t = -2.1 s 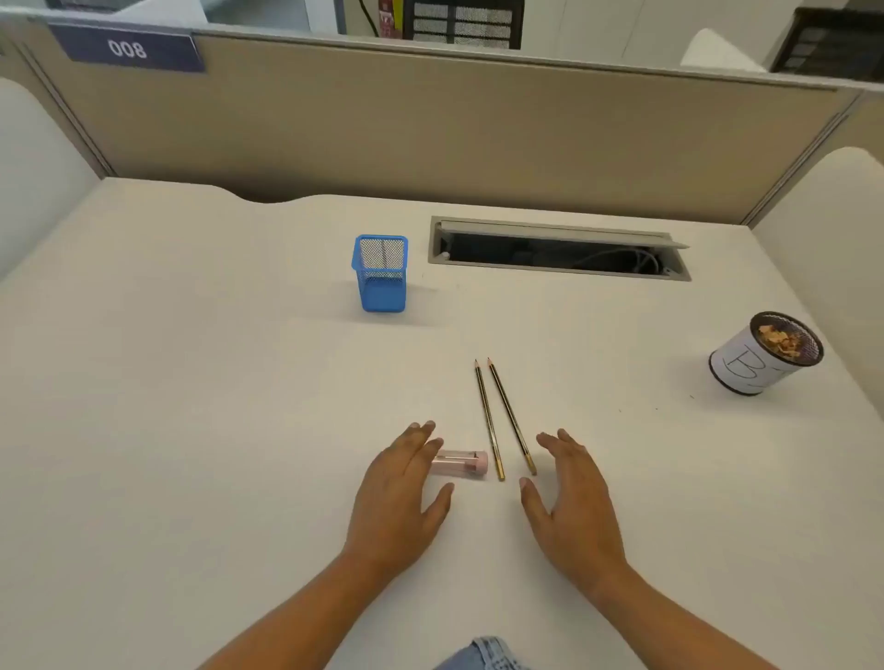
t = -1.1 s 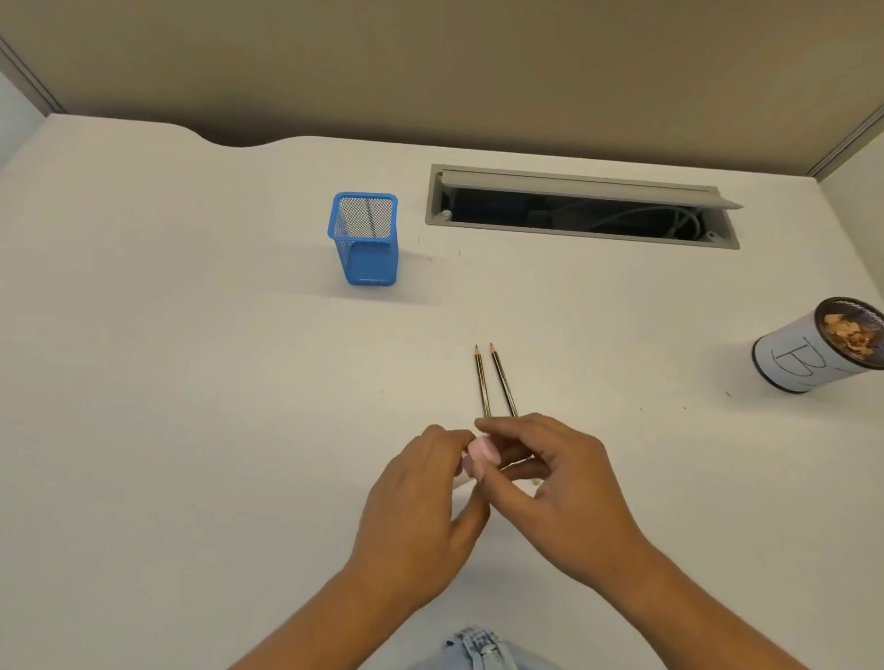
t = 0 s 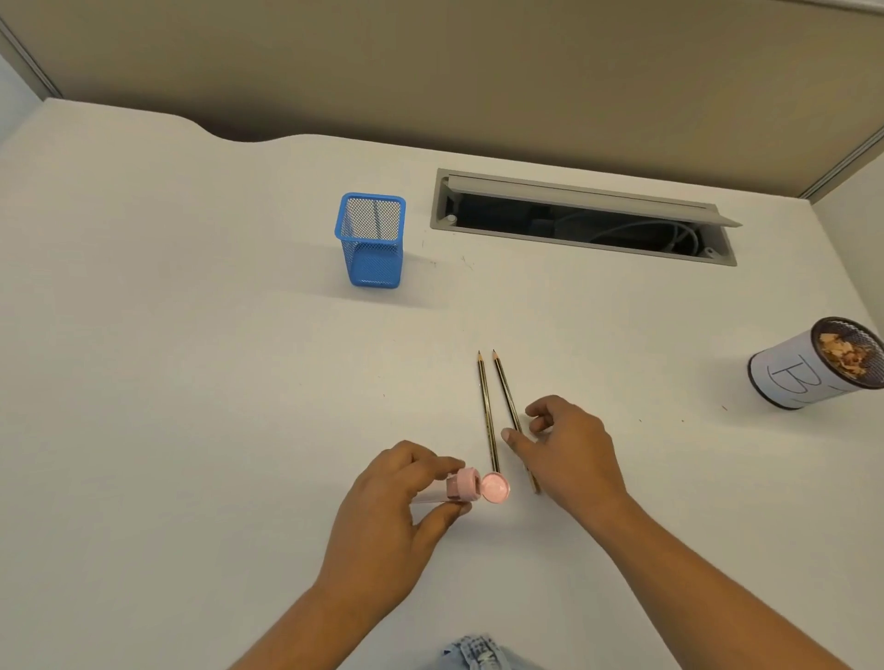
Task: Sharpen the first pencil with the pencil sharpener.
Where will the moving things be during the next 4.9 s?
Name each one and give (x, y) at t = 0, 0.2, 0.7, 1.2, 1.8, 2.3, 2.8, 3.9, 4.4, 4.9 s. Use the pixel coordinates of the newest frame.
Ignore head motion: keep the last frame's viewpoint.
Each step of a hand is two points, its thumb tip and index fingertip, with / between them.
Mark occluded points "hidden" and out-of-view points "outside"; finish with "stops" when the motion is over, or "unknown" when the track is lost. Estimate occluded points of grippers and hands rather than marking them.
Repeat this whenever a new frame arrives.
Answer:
pink pencil sharpener with flip lid: (457, 485) (452, 480) (443, 490) (445, 538) (436, 579) (439, 624) (442, 631) (430, 594) (437, 598) (430, 585)
black and gold striped pencil: (515, 419) (518, 418) (618, 446) (595, 573) (579, 578) (571, 596) (569, 628) (559, 592) (568, 567) (570, 544)
left hand: (467, 502)/(467, 471) (463, 494)/(464, 464) (458, 504)/(466, 473) (461, 556)/(468, 517) (457, 601)/(461, 546) (466, 657)/(476, 583) (445, 635)/(471, 586) (438, 603)/(462, 563) (457, 613)/(484, 588) (460, 615)/(473, 566)
right hand: (505, 430)/(526, 417) (514, 423)/(524, 412) (591, 458)/(579, 459) (573, 581)/(538, 550) (571, 615)/(560, 612) (589, 635)/(575, 599) (559, 654)/outside (547, 631)/(591, 630) (567, 586)/(615, 600) (573, 585)/(587, 557)

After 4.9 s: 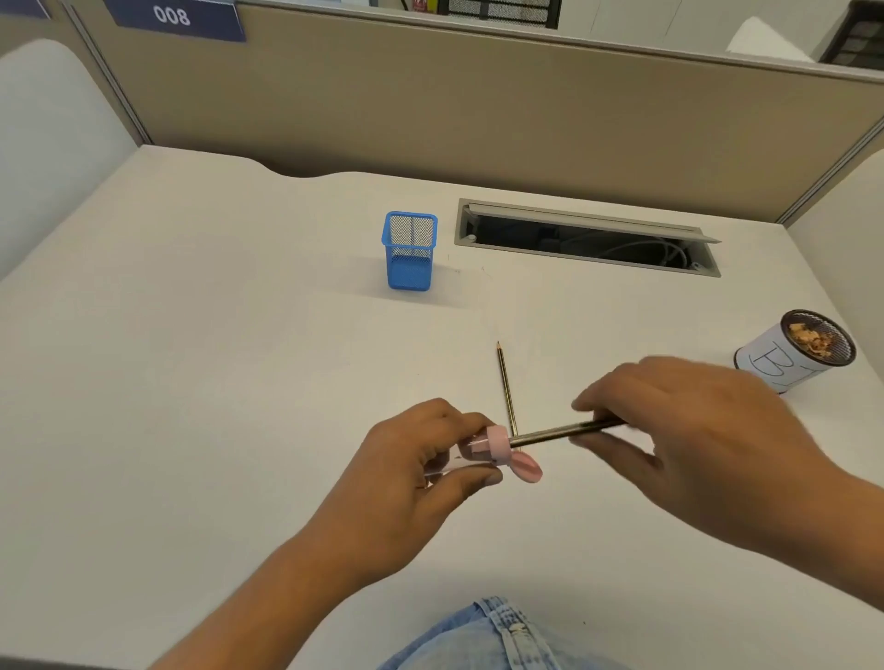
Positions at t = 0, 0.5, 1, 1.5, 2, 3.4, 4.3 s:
pink pencil sharpener with flip lid: (478, 448) (488, 451) (477, 458) (498, 472) (482, 455) (495, 462) (489, 452)
black and gold striped pencil: (577, 430) (582, 449) (580, 428) (578, 470) (578, 429) (595, 448) (575, 426)
left hand: (500, 465)/(508, 434) (493, 458)/(511, 421) (514, 479)/(522, 456) (504, 478)/(523, 447) (513, 478)/(524, 465) (518, 480)/(526, 458) (513, 467)/(524, 442)
right hand: (579, 437)/(589, 425) (575, 445)/(615, 453) (590, 423)/(614, 413) (569, 460)/(609, 467) (589, 419)/(608, 414) (578, 473)/(582, 438) (578, 424)/(598, 415)

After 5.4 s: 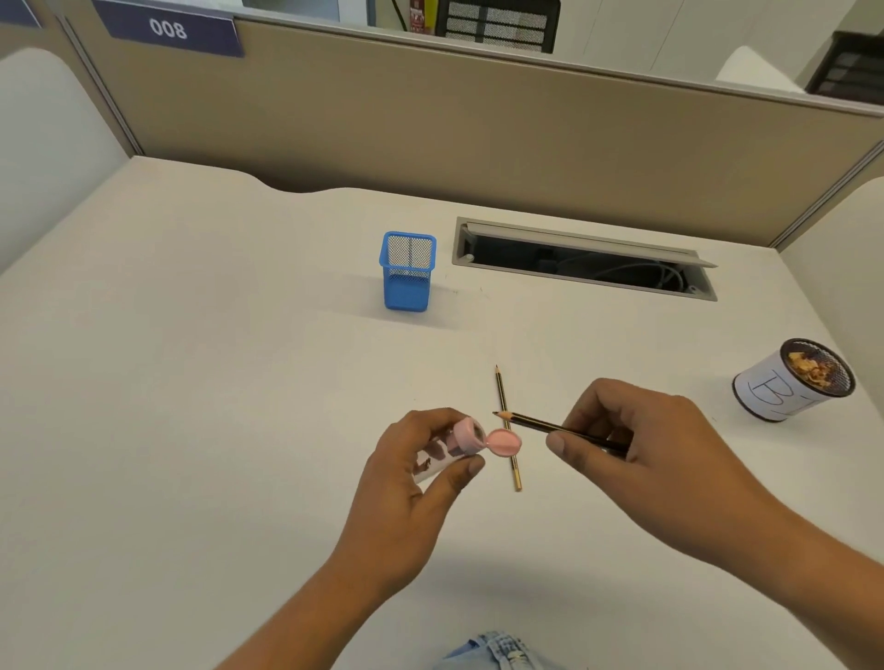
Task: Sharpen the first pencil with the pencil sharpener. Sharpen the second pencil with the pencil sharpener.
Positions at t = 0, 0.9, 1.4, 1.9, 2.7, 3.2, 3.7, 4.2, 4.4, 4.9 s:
pink pencil sharpener with flip lid: (452, 445) (479, 444) (499, 475) (486, 467) (487, 459) (486, 483) (441, 486) (483, 528) (481, 496) (474, 468)
black and gold striped pencil: (580, 437) (549, 431) (567, 475) (570, 437) (576, 437) (556, 470) (539, 476) (559, 521) (585, 489) (565, 449)
left hand: (477, 456)/(474, 431) (496, 455)/(508, 430) (512, 480)/(521, 451) (513, 488)/(519, 452) (504, 475)/(510, 467) (517, 506)/(519, 466) (485, 515)/(485, 502) (514, 542)/(520, 510) (515, 512)/(511, 480) (501, 481)/(495, 450)
right hand: (548, 440)/(572, 444) (566, 427)/(578, 430) (550, 486)/(592, 485) (574, 434)/(596, 426) (575, 440)/(613, 445) (548, 467)/(577, 460) (543, 485)/(589, 495) (560, 511)/(598, 526) (585, 492)/(608, 501) (561, 455)/(569, 467)

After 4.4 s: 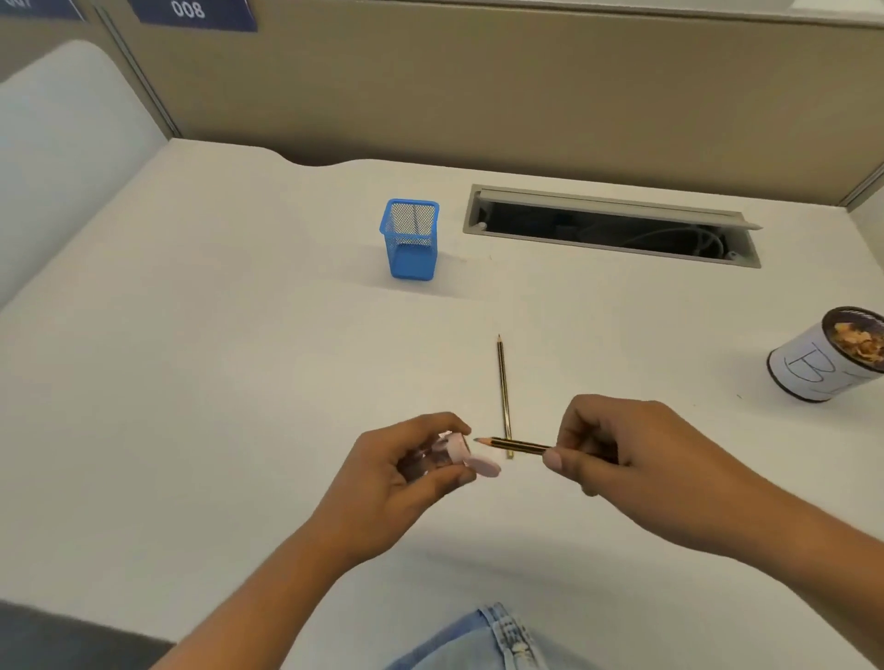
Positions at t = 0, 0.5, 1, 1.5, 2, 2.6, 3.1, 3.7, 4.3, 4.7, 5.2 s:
pink pencil sharpener with flip lid: (441, 453) (445, 429) (437, 409) (438, 394) (435, 384) (437, 398) (426, 401) (425, 400) (431, 410) (441, 393) (435, 409)
black and gold striped pencil: (544, 450) (543, 414) (544, 388) (543, 384) (502, 390) (503, 391) (509, 381) (509, 383) (506, 402) (506, 374) (497, 397)
left hand: (474, 470)/(471, 439) (471, 442)/(467, 412) (455, 421)/(460, 395) (456, 401)/(460, 380) (452, 391)/(456, 372) (455, 408)/(467, 385) (446, 415)/(456, 401) (445, 407)/(458, 396) (449, 420)/(459, 408) (451, 398)/(465, 409) (465, 419)/(468, 404)
right hand: (544, 453)/(568, 464) (539, 421)/(545, 433) (550, 392)/(545, 393) (552, 386)/(542, 391) (506, 392)/(510, 400) (495, 393)/(511, 406) (520, 385)/(524, 370) (506, 402)/(522, 377) (496, 406)/(536, 404) (511, 367)/(534, 365) (488, 401)/(515, 398)

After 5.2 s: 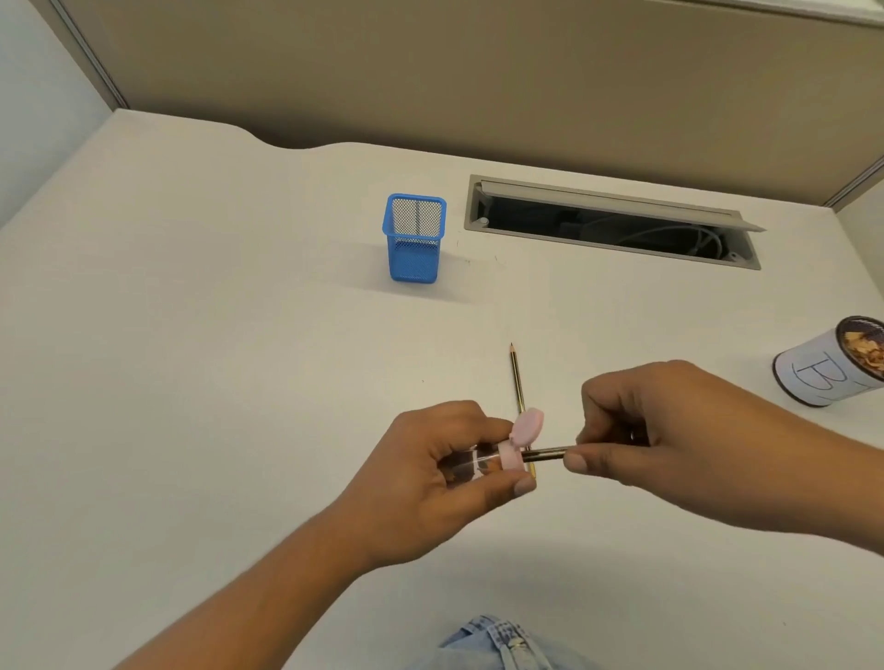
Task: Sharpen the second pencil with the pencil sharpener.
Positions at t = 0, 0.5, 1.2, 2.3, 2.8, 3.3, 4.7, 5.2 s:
pink pencil sharpener with flip lid: (489, 460) (476, 471) (436, 439) (460, 451) (459, 450) (458, 448) (448, 490) (468, 536)
black and gold striped pencil: (569, 452) (567, 466) (557, 415) (564, 388) (568, 392) (563, 405) stops
black and gold striped pencil: (522, 409) (522, 409) (522, 409) (522, 409) (522, 409) (524, 409) (571, 490) (573, 527)
left hand: (528, 474)/(526, 453) (516, 486)/(519, 467) (467, 447)/(471, 428) (492, 460)/(490, 434) (486, 460)/(488, 438) (491, 454)/(488, 432) (486, 514)/(479, 473) (510, 560)/(476, 535)
right hand: (557, 456)/(585, 450) (566, 461)/(612, 469) (554, 421)/(572, 443) (563, 397)/(563, 400) (559, 397)/(568, 398) (517, 413)/(531, 407) (597, 506)/(590, 502) (573, 505)/(615, 519)

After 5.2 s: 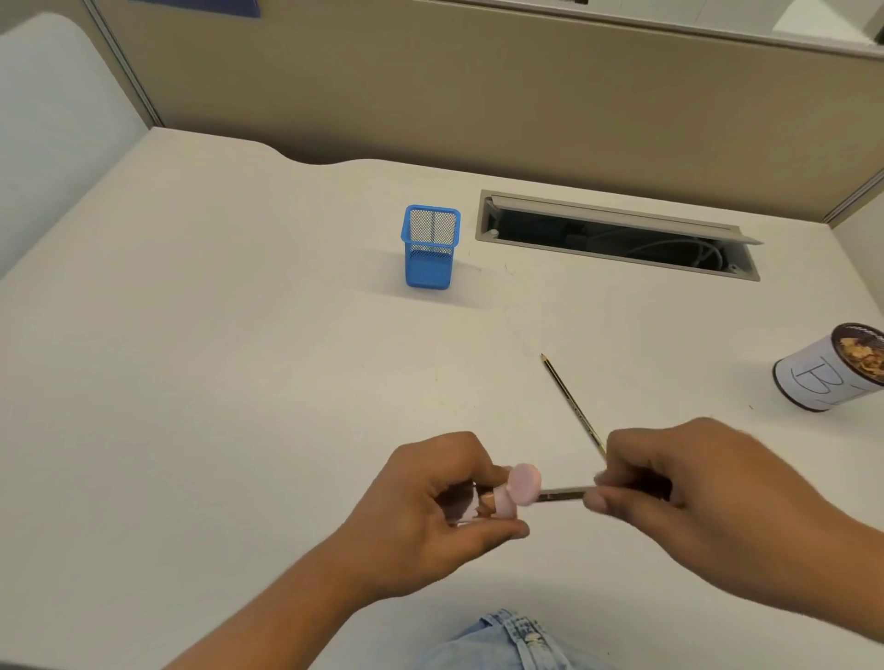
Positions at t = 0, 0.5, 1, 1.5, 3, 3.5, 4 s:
pink pencil sharpener with flip lid: (486, 504) (500, 476) (497, 493) (492, 480) (507, 482) (499, 456) (503, 475)
black and gold striped pencil: (583, 492) (583, 458) (608, 482) (596, 467) (595, 477) (595, 435) (595, 450)
left hand: (525, 527)/(494, 502) (533, 503)/(507, 495) (539, 519)/(516, 504) (530, 497)/(506, 480) (541, 499)/(523, 478) (535, 475)/(502, 457) (548, 496)/(521, 481)
right hand: (582, 476)/(621, 490) (596, 450)/(625, 450) (592, 502)/(608, 472) (597, 446)/(647, 459) (585, 482)/(619, 482) (592, 428)/(636, 441) (601, 450)/(638, 447)

